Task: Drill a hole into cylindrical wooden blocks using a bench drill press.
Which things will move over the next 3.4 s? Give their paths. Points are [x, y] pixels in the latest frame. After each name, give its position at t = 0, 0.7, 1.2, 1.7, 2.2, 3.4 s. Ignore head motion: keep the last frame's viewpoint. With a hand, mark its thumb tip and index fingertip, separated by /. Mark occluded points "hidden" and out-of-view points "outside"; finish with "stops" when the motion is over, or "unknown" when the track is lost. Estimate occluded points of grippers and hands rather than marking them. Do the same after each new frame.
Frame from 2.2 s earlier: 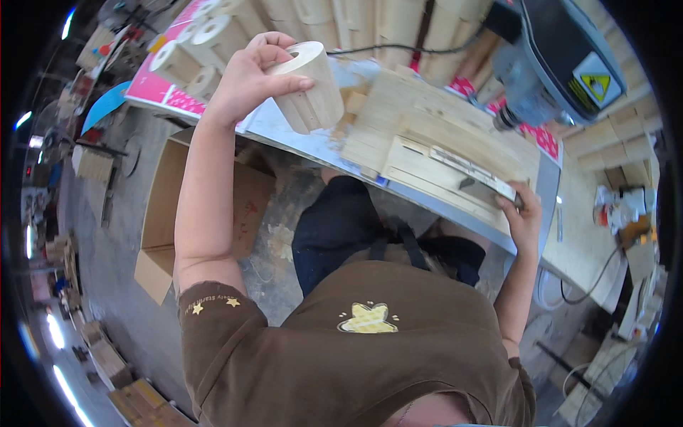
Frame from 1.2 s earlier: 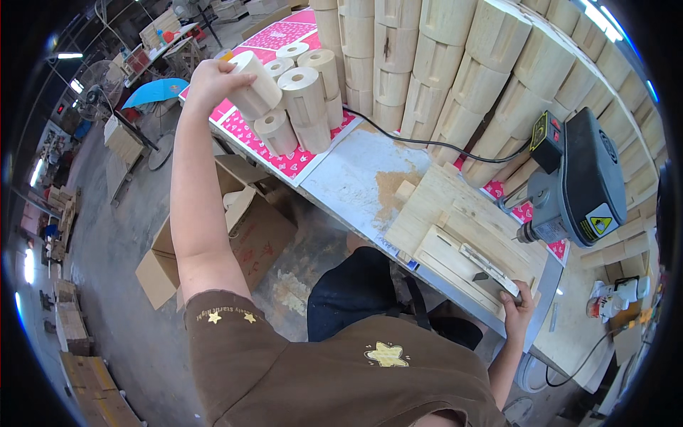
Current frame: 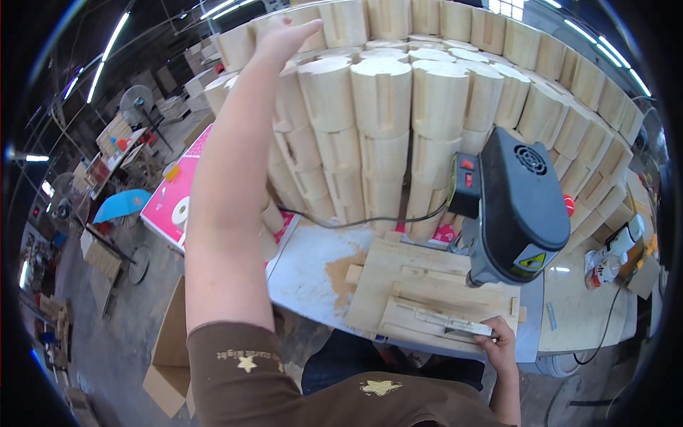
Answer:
cylindrical wooden block: [303, 30] [341, 19] outside [386, 298] [413, 314] [442, 283]
wooden jig with slotted guide bar: [454, 329] [445, 329] [448, 329] [454, 309] [463, 315] [481, 293]
left hand: [319, 25]/[284, 23] [356, 17]/outside outside [371, 316]/[391, 278] [403, 332]/[424, 294] [422, 308]/[416, 281]
right hand: [478, 339]/[481, 330] [467, 344]/[472, 330] [471, 339]/[474, 328] [483, 317]/[487, 301] [484, 319]/[486, 306] [575, 172]/[564, 171]

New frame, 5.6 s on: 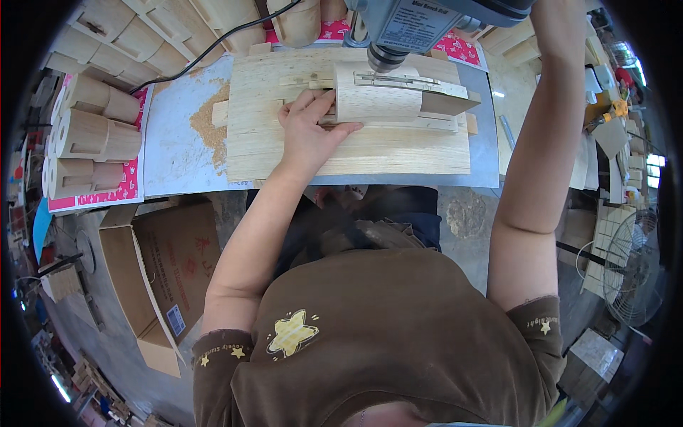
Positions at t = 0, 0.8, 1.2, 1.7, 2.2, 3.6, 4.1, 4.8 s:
cylindrical wooden block: [378, 92] [293, 139] [362, 117] [341, 94] [340, 93] [379, 92] [381, 90] [271, 136]
wooden jig with slotted guide bar: [432, 99] [392, 126] [413, 117] [397, 96] [400, 98] [431, 98] [439, 98] [403, 123]
left hand: [355, 129]/[336, 99] [264, 121]/[263, 138] [334, 125]/[321, 122] [326, 132]/[296, 93] [325, 132]/[295, 94] [353, 128]/[331, 87] [355, 128]/[331, 91] [249, 143]/[250, 146]

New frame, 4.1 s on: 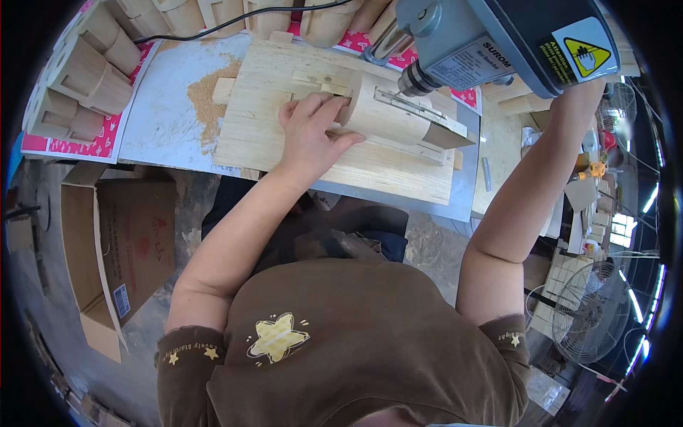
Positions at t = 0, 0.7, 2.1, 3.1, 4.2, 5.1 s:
cylindrical wooden block: [388, 110] [278, 127] [353, 104] [352, 102] [380, 110] [280, 104]
wooden jig with slotted guide bar: [440, 130] [399, 146] [406, 121] [410, 122] [432, 129] [394, 139]
drill press feed lever with red knob: hidden hidden hidden [494, 151] [530, 144] hidden
left hand: [353, 140]/[341, 98] [255, 127]/[251, 131] [321, 138]/[313, 98] [320, 135]/[311, 103] [346, 140]/[341, 102] [246, 137]/[239, 107]
right hand: [570, 44]/[559, 40] [428, 154]/[440, 138] [423, 122]/[446, 95] [502, 144]/[487, 132] [554, 125]/[532, 114] [429, 158]/[433, 142]

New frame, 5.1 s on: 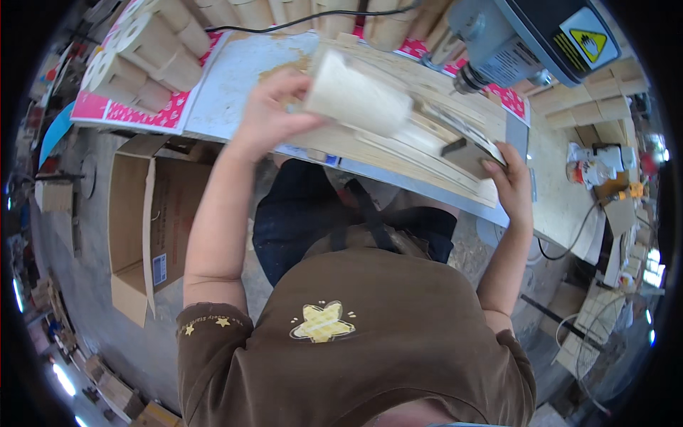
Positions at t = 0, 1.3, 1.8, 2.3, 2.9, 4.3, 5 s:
cylindrical wooden block: [357, 95] [122, 8] stops
cylindrical wooden block: hidden hidden hidden hidden hidden [362, 148] [437, 117]
wooden jig with slotted guide bar: [454, 143] [437, 158] [440, 164] [437, 162] [426, 170] [447, 153] [474, 137]
left hand: [323, 119]/[321, 93] outside unknown
right hand: [484, 164]/[488, 149] [474, 180]/[479, 170] [473, 183]/[479, 175] [470, 185]/[474, 176] [462, 189]/[466, 183] [482, 164]/[483, 148] [485, 149]/[495, 134]

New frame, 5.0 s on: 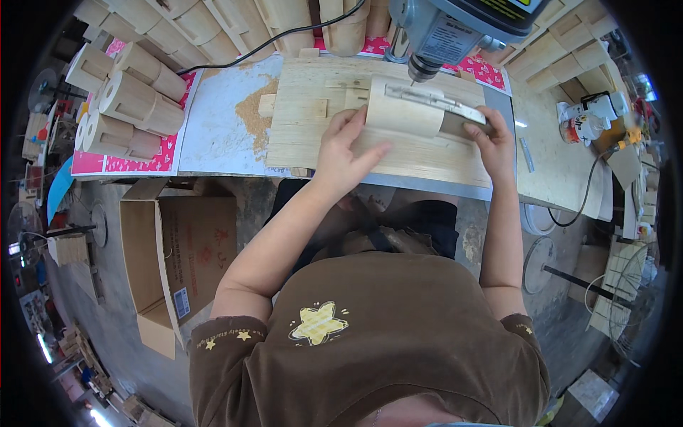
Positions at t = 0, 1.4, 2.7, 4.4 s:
cylindrical wooden block: [406, 108] [393, 97] [412, 104] [397, 124]
wooden jig with slotted guide bar: [450, 118] [444, 108] [457, 115] [441, 130]
left hand: [374, 133]/[364, 117] [375, 133]/[360, 97] [387, 134]/[378, 99] [379, 136]/[363, 125]
right hand: [464, 128]/[471, 110] [492, 112]/[483, 103] [480, 110]/[479, 108] [447, 136]/[453, 114]

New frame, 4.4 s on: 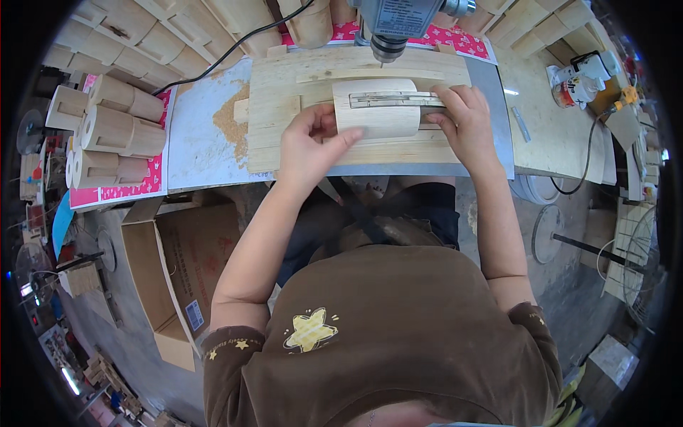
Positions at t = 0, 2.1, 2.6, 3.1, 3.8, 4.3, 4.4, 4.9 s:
cylindrical wooden block: [377, 110] [391, 86] [391, 85] [392, 85] [297, 115] [365, 122] [370, 112] [364, 86]
wooden jig with slotted guide bar: [425, 110] [445, 91] [441, 89] [445, 90] [413, 104] [416, 119] [423, 115] [417, 89]
left hand: [358, 126]/[341, 115] [369, 120]/[352, 84] [372, 121]/[350, 88] [371, 118]/[356, 90] [281, 132]/[272, 125] [328, 110]/[327, 130] [346, 126]/[329, 116] [347, 125]/[323, 90]

